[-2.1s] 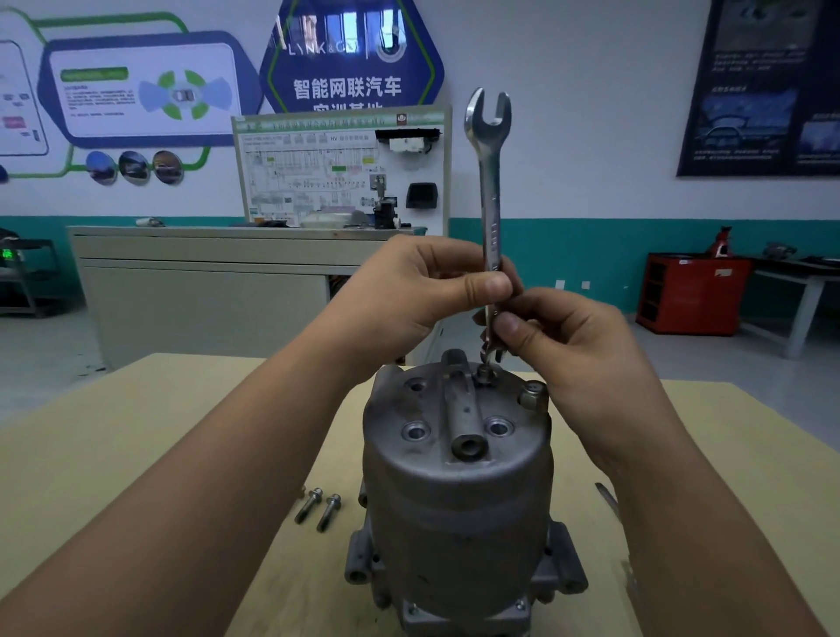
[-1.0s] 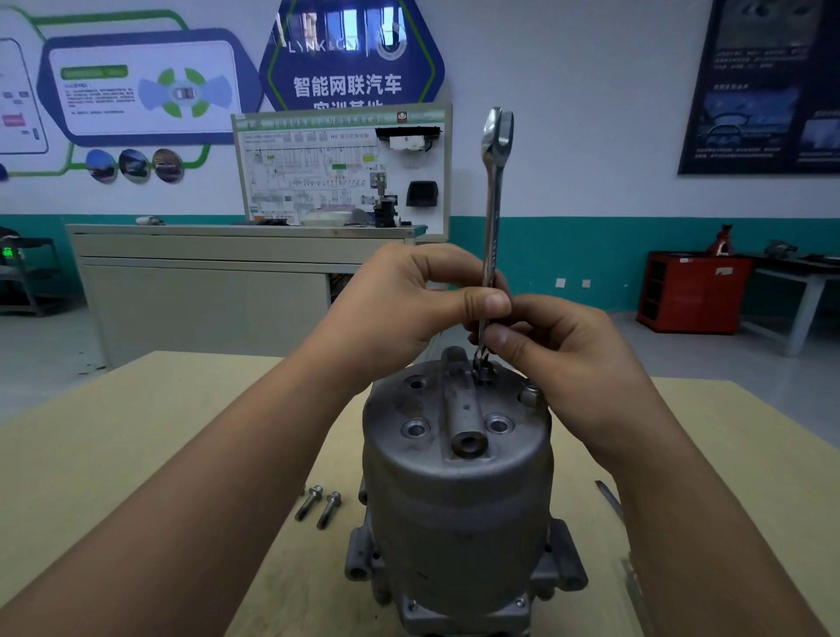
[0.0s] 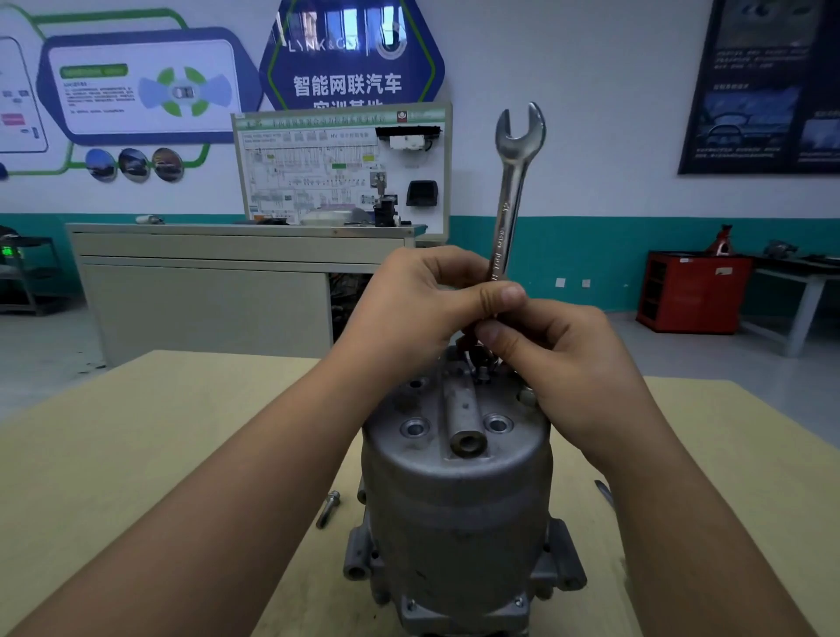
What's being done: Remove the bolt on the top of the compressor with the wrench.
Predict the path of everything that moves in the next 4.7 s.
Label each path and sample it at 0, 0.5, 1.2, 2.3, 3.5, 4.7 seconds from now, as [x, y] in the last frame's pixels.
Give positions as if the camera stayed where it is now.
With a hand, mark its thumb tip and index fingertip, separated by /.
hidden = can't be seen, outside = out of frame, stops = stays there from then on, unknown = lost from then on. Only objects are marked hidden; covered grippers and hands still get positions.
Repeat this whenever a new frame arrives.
silver combination wrench: [501, 242] [517, 250] [466, 249] [490, 243] [499, 247] [484, 251]
left hand: [526, 294]/[514, 294] [507, 273]/[547, 277] [482, 279]/[476, 293] [487, 292]/[515, 297] [506, 292]/[523, 298] [508, 295]/[521, 301]
right hand: [467, 323]/[459, 314] [481, 318]/[463, 305] [465, 317]/[449, 321] [476, 322]/[460, 310] [470, 322]/[451, 314] [453, 332]/[467, 315]

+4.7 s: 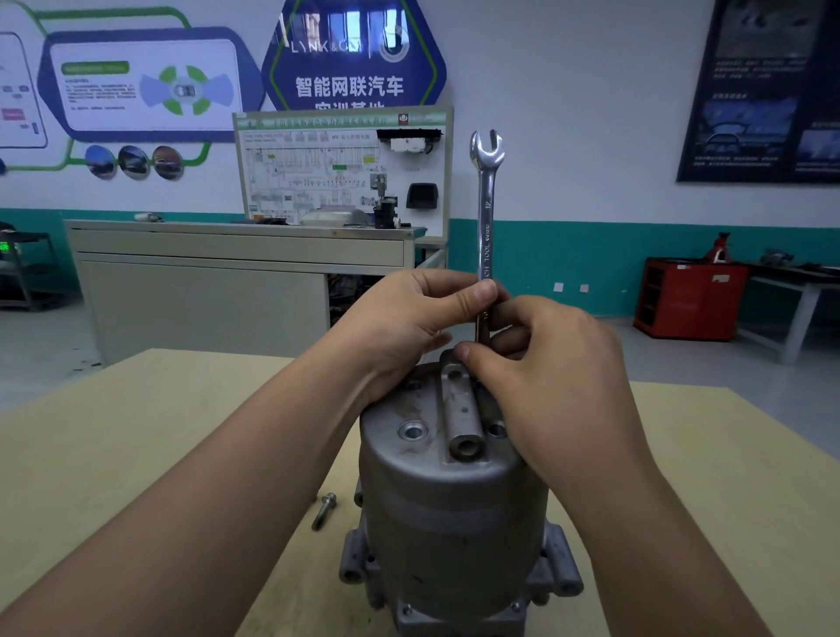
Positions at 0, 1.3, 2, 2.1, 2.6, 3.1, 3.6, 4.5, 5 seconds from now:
silver combination wrench: [484, 255] [482, 248] [509, 257] [507, 253] [517, 241] [536, 243] [537, 246] [527, 249] [521, 248]
left hand: [508, 299]/[521, 306] [495, 287]/[515, 301] [513, 271]/[535, 278] [508, 272]/[538, 276] [511, 271]/[549, 275] [514, 288]/[551, 275] [518, 298]/[541, 283] [512, 289]/[527, 301] [509, 286]/[521, 299]
right hand: [452, 335]/[466, 319] [478, 341]/[457, 349] [480, 335]/[464, 319] [480, 335]/[466, 312] [480, 330]/[467, 307] [501, 333]/[475, 308] [500, 334]/[475, 308] [496, 328]/[465, 312] [497, 326]/[468, 311]

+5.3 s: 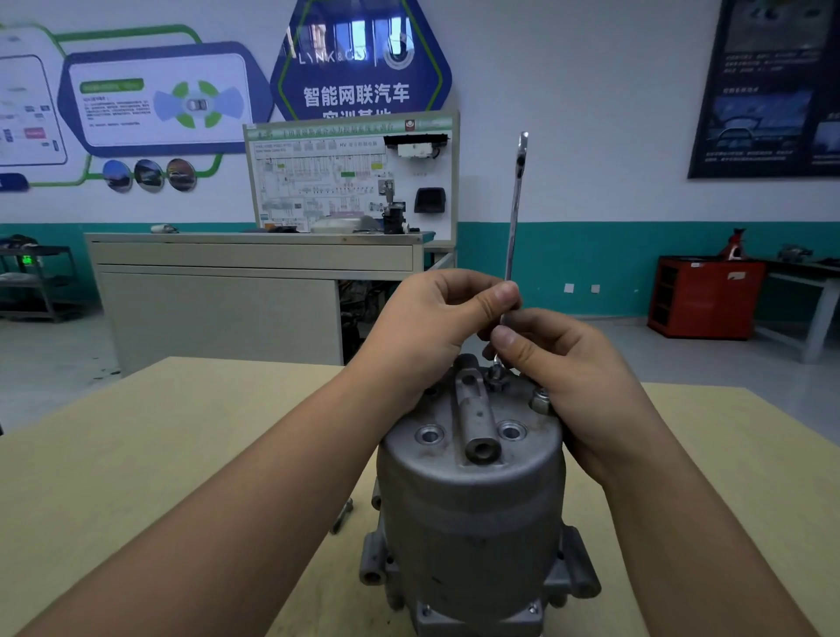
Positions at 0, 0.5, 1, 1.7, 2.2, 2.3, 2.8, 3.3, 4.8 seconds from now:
silver combination wrench: [511, 256] [476, 259] [491, 254] [532, 252] [522, 257] [522, 257] [503, 253] [500, 249] [468, 257]
left hand: [520, 290]/[523, 309] [503, 289]/[503, 306] [500, 283]/[532, 286] [518, 301]/[548, 277] [508, 304]/[536, 278] [509, 304]/[536, 283] [510, 301]/[517, 284] [502, 287]/[542, 285] [480, 304]/[500, 296]
right hand: [498, 335]/[480, 319] [480, 325]/[473, 331] [494, 339]/[469, 339] [492, 333]/[483, 313] [495, 334]/[470, 319] [494, 338]/[464, 327] [496, 327]/[467, 322] [485, 324]/[470, 325] [484, 339]/[451, 346]

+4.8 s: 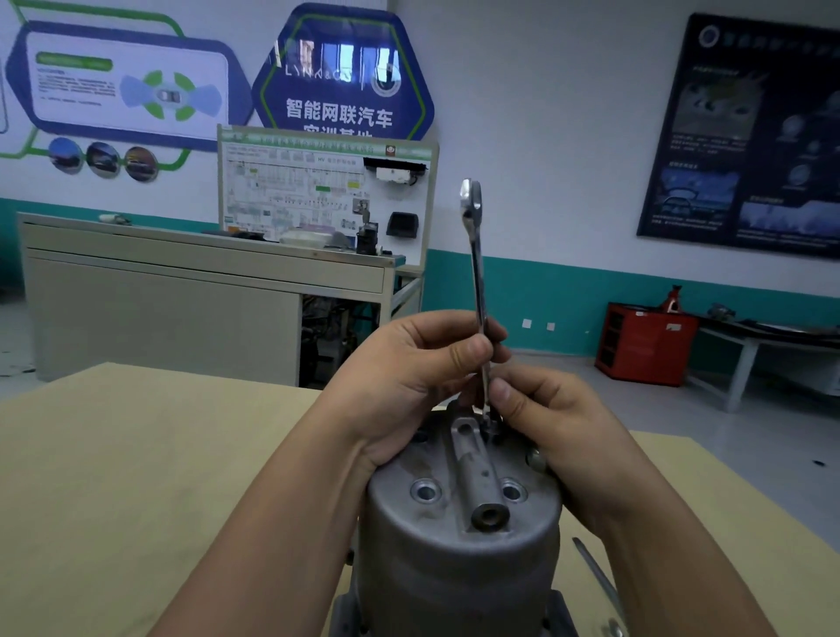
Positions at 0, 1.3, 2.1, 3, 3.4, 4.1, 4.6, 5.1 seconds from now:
silver combination wrench: [479, 302] [527, 297] [540, 303] [547, 301] [548, 303] [530, 301] [512, 304] [499, 303]
left hand: [491, 353]/[514, 349] [537, 319]/[566, 323] [544, 327]/[569, 335] [535, 318]/[565, 324] [531, 327]/[563, 324] [521, 334]/[553, 337] [523, 329]/[550, 345] [504, 332]/[530, 348]
right hand: [486, 387]/[448, 391] [503, 380]/[477, 368] [503, 380]/[476, 356] [512, 377]/[484, 369] [510, 378]/[480, 367] [507, 381]/[475, 368] [466, 408]/[463, 407] [454, 391]/[474, 402]

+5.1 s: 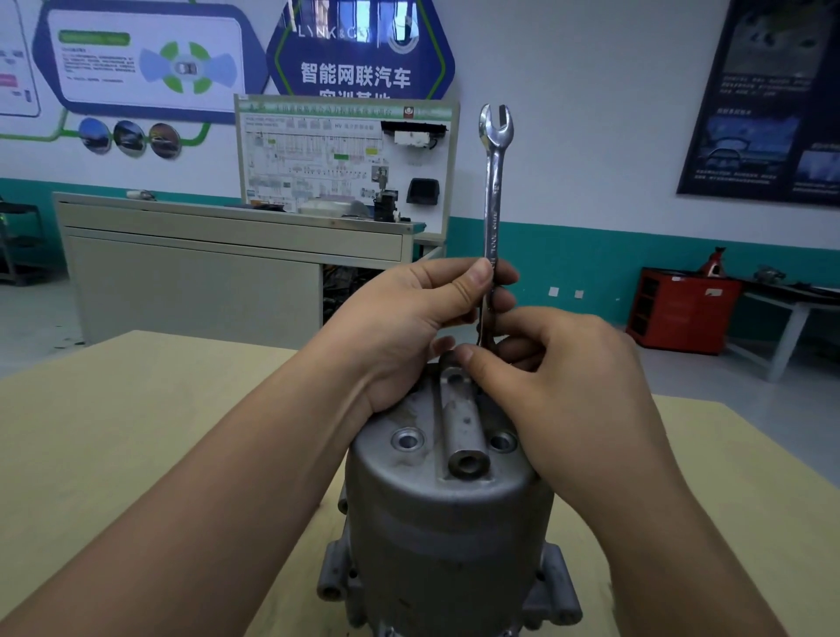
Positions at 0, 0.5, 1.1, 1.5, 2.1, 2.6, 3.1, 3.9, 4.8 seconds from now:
silver combination wrench: [491, 242] [474, 245] [472, 244] [492, 236] [530, 238] [528, 241] [479, 246] [502, 225] [570, 236]
left hand: [497, 273]/[525, 291] [493, 280]/[511, 297] [490, 274]/[534, 262] [507, 293]/[536, 298] [537, 279]/[553, 292] [514, 301]/[534, 309] [506, 305]/[493, 310] [524, 286]/[527, 314] [543, 298]/[549, 322]
right hand: [444, 339]/[466, 351] [466, 344]/[453, 334] [475, 345]/[465, 327] [487, 352]/[473, 330] [484, 337]/[472, 330] [492, 338]/[460, 326] [485, 331]/[452, 326] [496, 336]/[462, 320] [501, 348]/[477, 314]

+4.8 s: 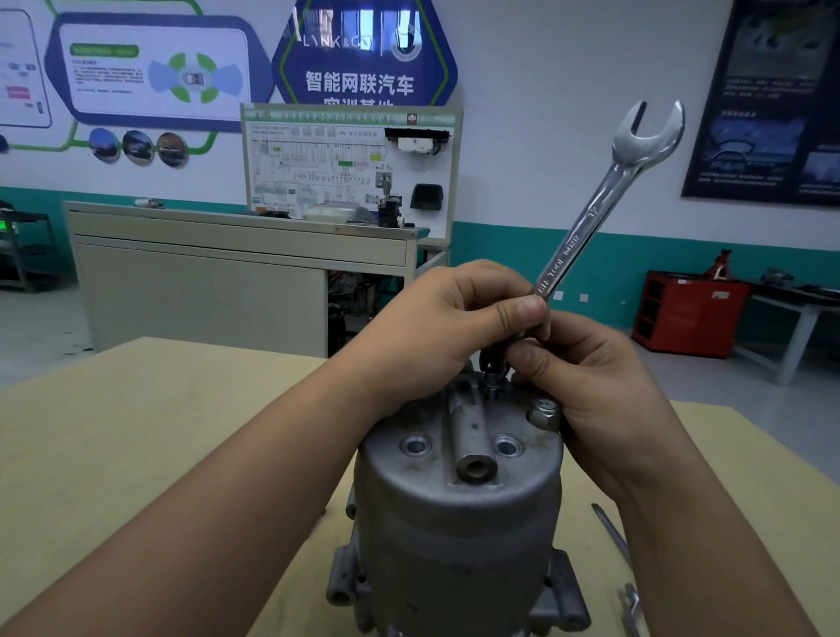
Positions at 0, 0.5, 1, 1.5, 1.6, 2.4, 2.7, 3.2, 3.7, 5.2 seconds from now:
silver combination wrench: [575, 244] [570, 240] [560, 246] [536, 247] [528, 245] [479, 246] [496, 238] [497, 223] [602, 222] [620, 252]
left hand: [549, 305]/[555, 329] [543, 309]/[553, 334] [527, 311]/[553, 313] [520, 307]/[542, 317] [518, 304]/[536, 319] [518, 293]/[543, 314] [514, 307]/[538, 323] [518, 294]/[537, 312] [498, 360]/[516, 364] [486, 370]/[510, 368]
right hand: [507, 355]/[484, 321] [506, 356]/[481, 320] [505, 348]/[481, 313] [505, 336]/[468, 310] [494, 333]/[464, 316] [486, 326]/[466, 327] [489, 326]/[466, 335] [501, 339]/[472, 304] [516, 310]/[517, 306] [536, 294]/[541, 293]

